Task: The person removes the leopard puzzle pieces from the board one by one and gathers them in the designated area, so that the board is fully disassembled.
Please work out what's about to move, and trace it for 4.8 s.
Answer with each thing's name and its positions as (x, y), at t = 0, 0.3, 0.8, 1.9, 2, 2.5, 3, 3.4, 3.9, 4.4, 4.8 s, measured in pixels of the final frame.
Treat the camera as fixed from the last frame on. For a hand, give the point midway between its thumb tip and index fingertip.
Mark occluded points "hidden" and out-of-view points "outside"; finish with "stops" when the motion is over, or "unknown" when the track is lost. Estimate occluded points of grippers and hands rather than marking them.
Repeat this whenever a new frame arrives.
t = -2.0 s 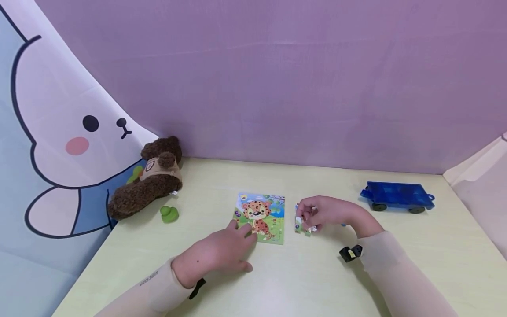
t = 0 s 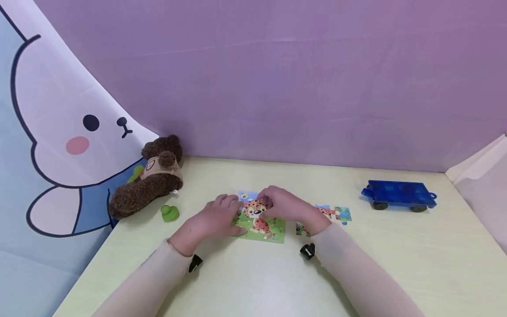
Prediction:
jigsaw piece with leopard face: (257, 214) (257, 214) (256, 213) (258, 211) (258, 210) (258, 210) (257, 209) (257, 210) (271, 200) (306, 198) (322, 223)
right hand: (258, 209) (256, 211) (258, 213) (256, 211) (256, 211) (256, 210) (255, 209) (255, 208) (268, 199) (302, 198) (321, 218)

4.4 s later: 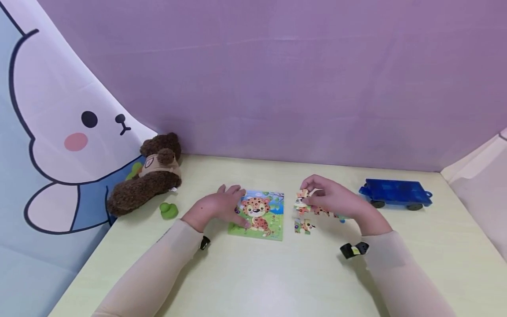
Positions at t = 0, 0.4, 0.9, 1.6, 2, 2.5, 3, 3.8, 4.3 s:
jigsaw piece with leopard face: (305, 196) (320, 221) (321, 225) stops
right hand: (301, 197) (319, 216) (321, 220) (319, 219) (312, 211) (284, 202) (265, 209) (265, 214) (266, 213)

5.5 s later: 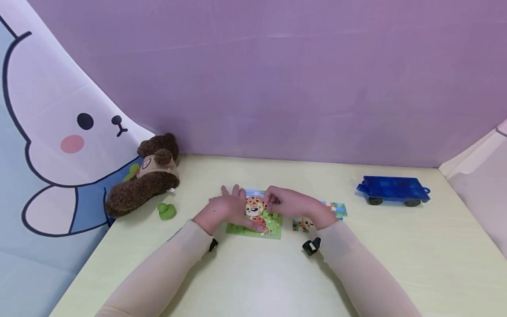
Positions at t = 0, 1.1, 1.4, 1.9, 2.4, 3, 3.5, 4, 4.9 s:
blue and green jigsaw edge piece: (271, 214) (322, 210) (335, 216) (346, 229) stops
right hand: (266, 207) (318, 203) (330, 211) (340, 224) (338, 226) (335, 223) (318, 213) (285, 209) (240, 217)

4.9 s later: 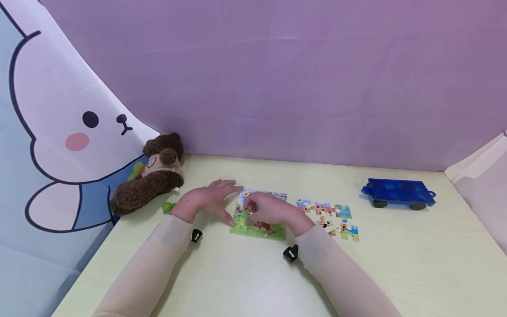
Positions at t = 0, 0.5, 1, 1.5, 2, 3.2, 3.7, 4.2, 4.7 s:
green grass jigsaw corner piece: (240, 226) (240, 226) (240, 226) (241, 224) (242, 221) (246, 218) (267, 217) (292, 229) (302, 246)
right hand: (244, 217) (244, 222) (244, 222) (242, 223) (242, 223) (245, 217) (266, 213) (290, 224) (300, 246)

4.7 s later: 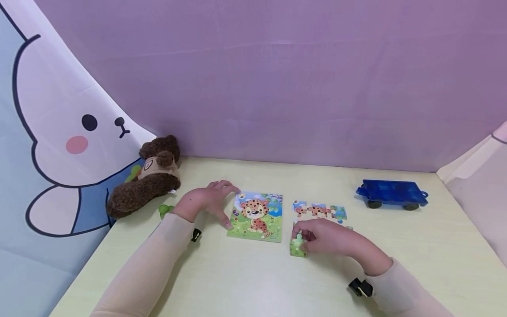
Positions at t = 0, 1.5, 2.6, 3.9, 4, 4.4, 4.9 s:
right hand: (295, 246) (270, 221) (252, 226) (254, 230) (253, 230) (252, 226) (252, 225)

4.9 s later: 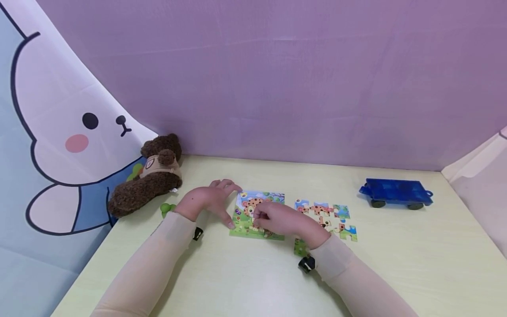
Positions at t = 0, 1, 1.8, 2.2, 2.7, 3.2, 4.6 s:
jigsaw piece with leopard body: (261, 223) (269, 216) (319, 237) (327, 251) (328, 252) (329, 257) (329, 257)
right hand: (254, 225) (263, 212) (312, 231) (322, 246) (323, 247) (319, 237) (270, 211)

